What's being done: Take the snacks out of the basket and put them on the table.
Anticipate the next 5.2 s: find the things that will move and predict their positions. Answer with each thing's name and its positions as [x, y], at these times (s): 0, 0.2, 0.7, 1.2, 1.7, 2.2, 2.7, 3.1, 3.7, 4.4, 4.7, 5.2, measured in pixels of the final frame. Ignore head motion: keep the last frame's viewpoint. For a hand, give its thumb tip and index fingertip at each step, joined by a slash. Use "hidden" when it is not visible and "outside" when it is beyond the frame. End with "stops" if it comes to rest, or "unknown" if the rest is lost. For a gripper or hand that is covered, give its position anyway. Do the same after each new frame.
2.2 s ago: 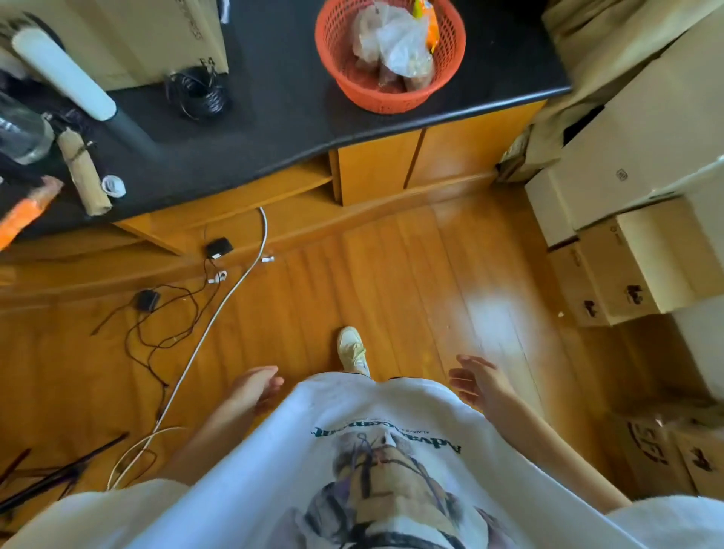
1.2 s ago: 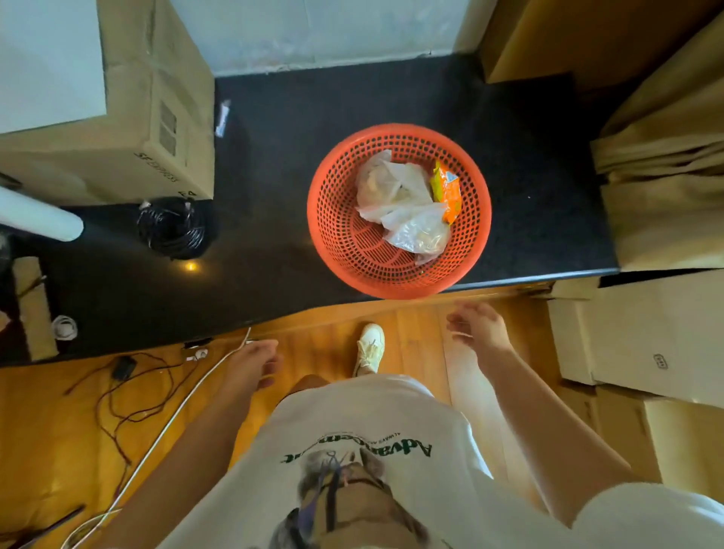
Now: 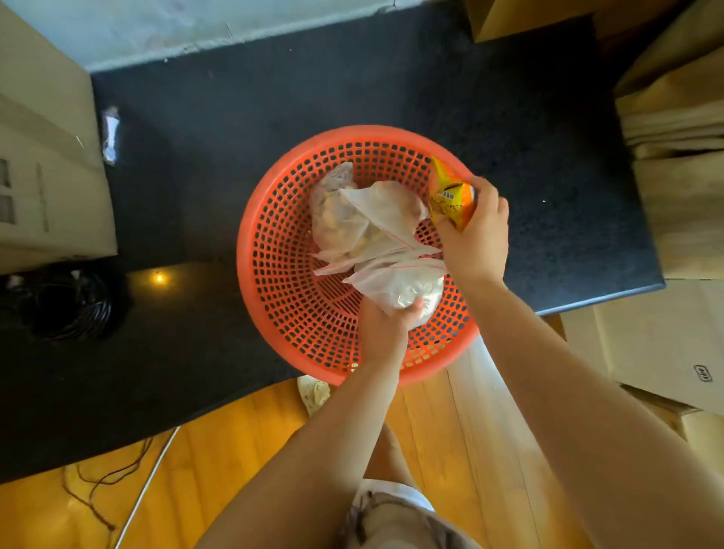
orange and yellow snack packet: [451, 199] [506, 230] outside outside outside outside outside outside hidden hidden outside outside
clear zip bag of nuts and seeds: [402, 288] [364, 299] [275, 423] outside outside outside hidden hidden hidden hidden hidden outside
left hand: [420, 301]/[402, 278] [380, 322]/[366, 291] [263, 545]/[327, 400] outside outside outside unknown
right hand: [441, 215]/[470, 176] [510, 231]/[535, 209] outside outside outside outside unknown

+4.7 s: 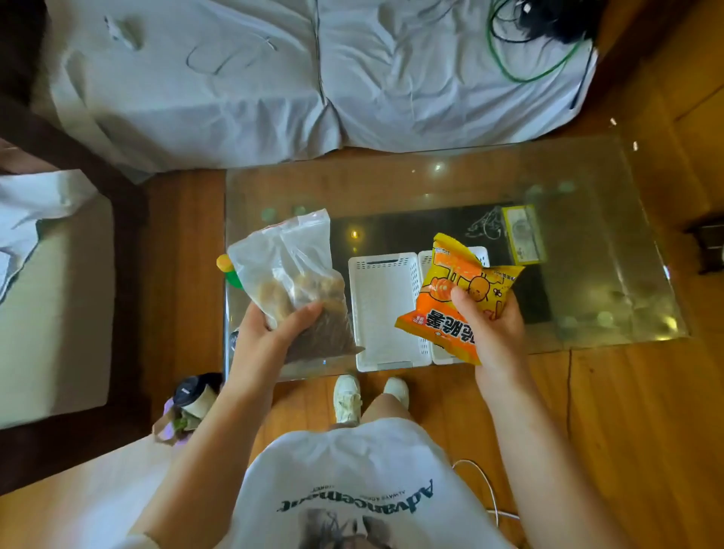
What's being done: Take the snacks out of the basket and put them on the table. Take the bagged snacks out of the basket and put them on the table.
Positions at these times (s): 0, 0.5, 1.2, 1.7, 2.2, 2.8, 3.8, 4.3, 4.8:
orange and yellow snack packet: [458, 299] [406, 203] [377, 240] [378, 238] [380, 233] [380, 233] hidden hidden hidden
clear zip bag of nuts and seeds: [294, 290] [330, 189] [336, 234] [334, 234] [333, 227] [333, 227] hidden hidden hidden
left hand: [313, 302]/[293, 280] [348, 196]/[325, 192] [346, 237]/[327, 237] [341, 239]/[317, 239] [352, 229]/[342, 226] [270, 473]/[271, 474] outside outside outside
right hand: [457, 290]/[476, 267] [401, 194]/[411, 189] [374, 230]/[383, 227] [380, 231]/[392, 221] [395, 242]/[399, 231] [316, 370]/[309, 370] outside outside outside

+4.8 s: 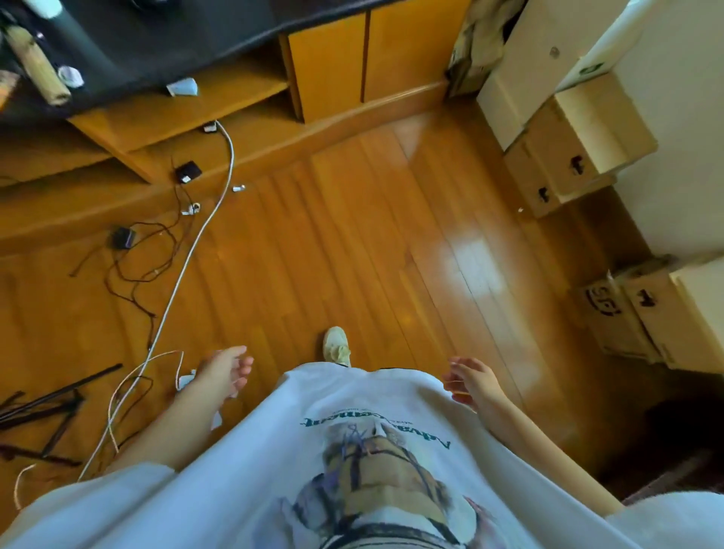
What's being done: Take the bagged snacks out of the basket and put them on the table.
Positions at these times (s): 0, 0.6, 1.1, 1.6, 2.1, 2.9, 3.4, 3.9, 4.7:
left hand: [248, 347]/[251, 355] [329, 185]/[331, 188] unknown
right hand: [451, 367]/[447, 361] [476, 259]/[467, 260] [449, 52]/[447, 44] outside outside outside outside outside outside

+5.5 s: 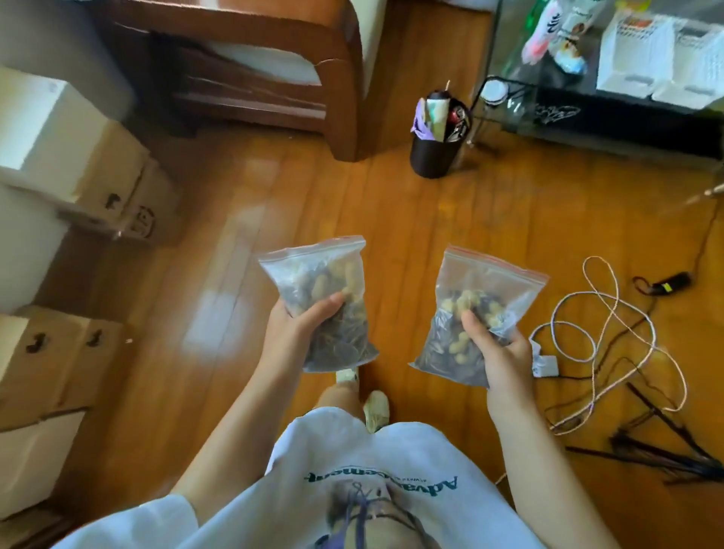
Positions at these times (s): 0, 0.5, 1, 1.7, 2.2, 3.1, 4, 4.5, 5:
clear zip bag of nuts and seeds: [325, 306] [415, 149] [578, 72] outside outside outside [664, 31] [671, 22] [685, 11]
clear zip bag of nuts and seeds: [475, 317] [556, 194] [711, 140] outside outside outside [713, 30] [715, 27] outside
left hand: [341, 301]/[333, 283] [437, 138]/[428, 137] [604, 64]/[593, 64] outside outside outside [679, 12]/[654, 28] [687, 3]/[657, 21] outside/[721, 5]
right hand: [464, 314]/[471, 307] [548, 184]/[550, 191] [704, 128]/[699, 140] outside outside outside [712, 22]/[711, 27] outside outside

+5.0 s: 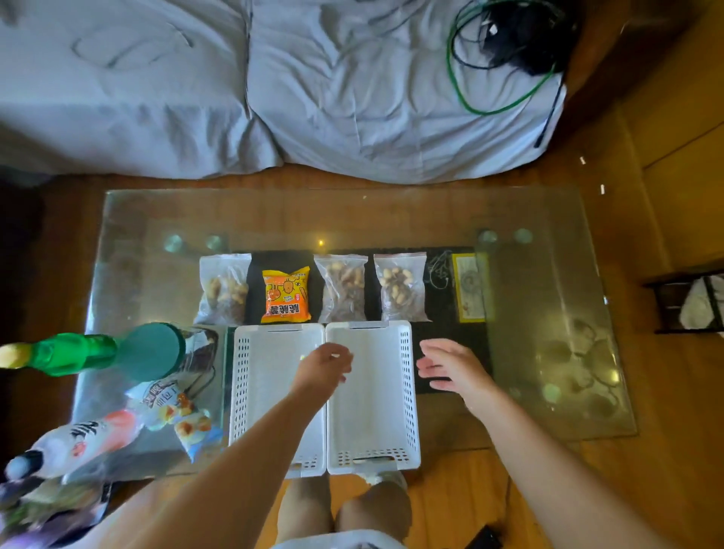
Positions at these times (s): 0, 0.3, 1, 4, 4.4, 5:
left hand: [347, 355]/[348, 354] [321, 445]/[326, 450] outside unknown
right hand: [421, 346]/[417, 346] [440, 445]/[439, 450] outside unknown

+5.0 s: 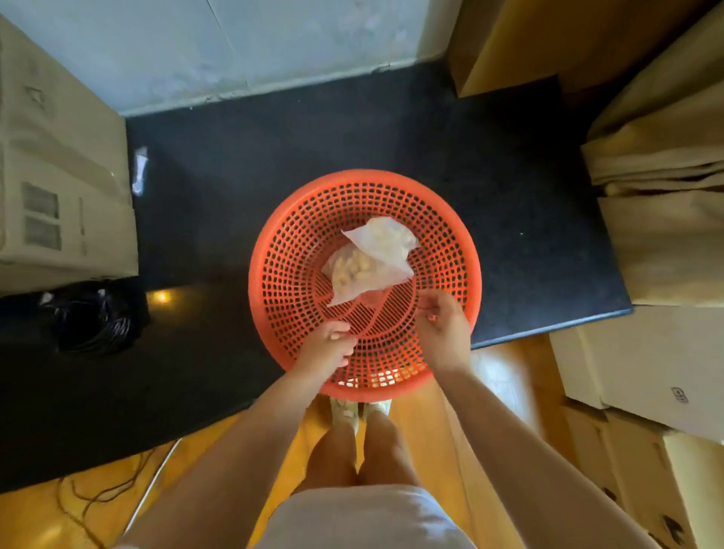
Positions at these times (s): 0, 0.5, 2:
clear zip bag of nuts and seeds: [360, 275] [360, 270] outside
clear zip bag of nuts and seeds: [385, 240] [383, 242] outside
left hand: [353, 342]/[353, 330] [377, 280]/[336, 253] outside
right hand: [422, 319]/[415, 297] [385, 261]/[396, 222] outside

